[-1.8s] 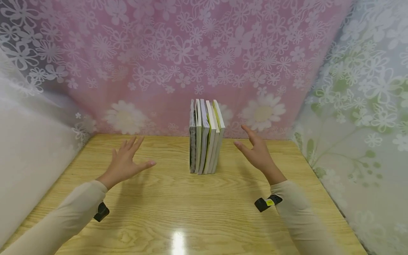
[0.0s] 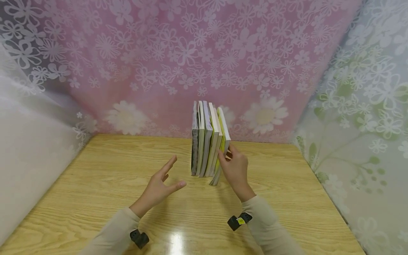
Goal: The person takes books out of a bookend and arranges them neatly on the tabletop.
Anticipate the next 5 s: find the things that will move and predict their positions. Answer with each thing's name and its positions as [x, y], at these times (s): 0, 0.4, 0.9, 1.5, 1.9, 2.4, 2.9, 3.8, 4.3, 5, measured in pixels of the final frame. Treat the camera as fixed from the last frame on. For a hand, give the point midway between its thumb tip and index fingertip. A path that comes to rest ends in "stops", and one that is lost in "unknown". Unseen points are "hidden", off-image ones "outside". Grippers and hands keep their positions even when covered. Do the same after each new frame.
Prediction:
yellow book with red cartoon figure and white bottom strip: [222, 145] [226, 152] [234, 165] [245, 181] [243, 189] [230, 192] [217, 192] [177, 185] [141, 178] [113, 175]
left hand: [185, 168] [188, 171] [199, 174] [212, 174] [219, 178] [214, 189] [203, 191] [164, 185] [131, 182] [102, 176]
right hand: [224, 149] [231, 159] [246, 171] [267, 180] [268, 185] [255, 183] [244, 180] [235, 165] [231, 156] [228, 141]

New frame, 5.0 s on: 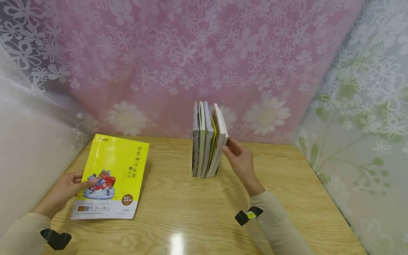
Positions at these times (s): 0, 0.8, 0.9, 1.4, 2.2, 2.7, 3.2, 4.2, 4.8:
yellow book with red cartoon figure and white bottom strip: [113, 176] [107, 174] [107, 174] [106, 177] stops
green book with cartoon cover: [221, 140] [221, 139] [220, 140] [220, 141] [222, 146] [221, 148] [224, 150] [230, 163] [237, 172]
left hand: [102, 177] [97, 171] [97, 171] [92, 173] [93, 176] [91, 176] [91, 170] [119, 162] [144, 165]
right hand: [229, 142] [229, 140] [228, 139] [227, 141] [230, 149] [223, 149] [227, 152] [238, 166] [251, 171]

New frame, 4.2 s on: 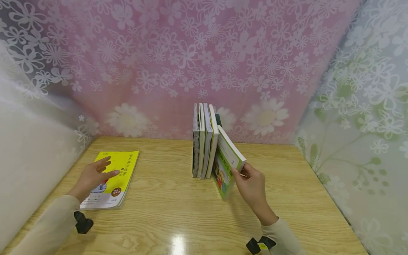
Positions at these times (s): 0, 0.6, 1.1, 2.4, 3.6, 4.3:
green book with cartoon cover: [228, 161] [234, 170] [238, 179] [207, 184] [200, 187] [183, 183]
left hand: [120, 164] [145, 166] [162, 169] [195, 183] [190, 187] [172, 181]
right hand: [237, 166] [251, 171] [258, 176] [232, 174] [227, 174] [233, 159]

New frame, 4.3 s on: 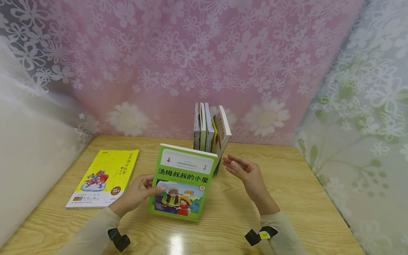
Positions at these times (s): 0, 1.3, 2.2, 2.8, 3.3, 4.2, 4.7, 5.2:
green book with cartoon cover: [183, 183] [104, 162] [104, 175] stops
white and red JINGDIAN book: [222, 137] [222, 138] [223, 139] [223, 140] [222, 144] [222, 149] [225, 153] [231, 160]
left hand: [172, 181] [91, 162] [96, 174] [96, 171] [94, 173] [93, 174] [91, 173] [94, 167]
right hand: [234, 159] [227, 145] [225, 142] [226, 147] [228, 152] [225, 160] [229, 162] [242, 168]

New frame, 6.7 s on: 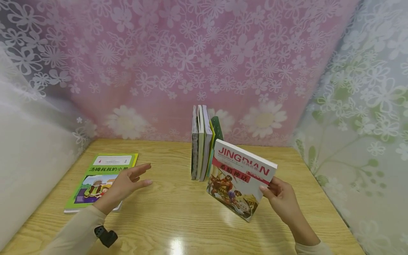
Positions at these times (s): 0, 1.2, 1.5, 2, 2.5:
white and red JINGDIAN book: [240, 179] [208, 182] [201, 180] [196, 182] [192, 181]
left hand: [156, 171] [182, 178] [183, 182] [180, 188] [177, 186]
right hand: [263, 180] [233, 177] [227, 175] [224, 175] [221, 176]

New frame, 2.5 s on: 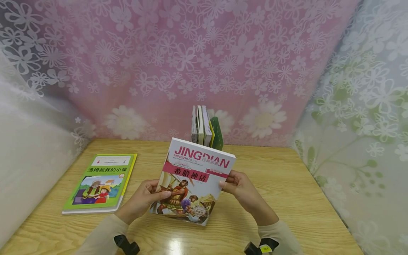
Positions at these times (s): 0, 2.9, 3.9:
white and red JINGDIAN book: [192, 181] [99, 178] [101, 181]
yellow book with small dark illustration: [208, 131] [206, 143] [206, 144]
left hand: [177, 187] [89, 183] [87, 178]
right hand: [221, 177] [209, 142] [209, 142]

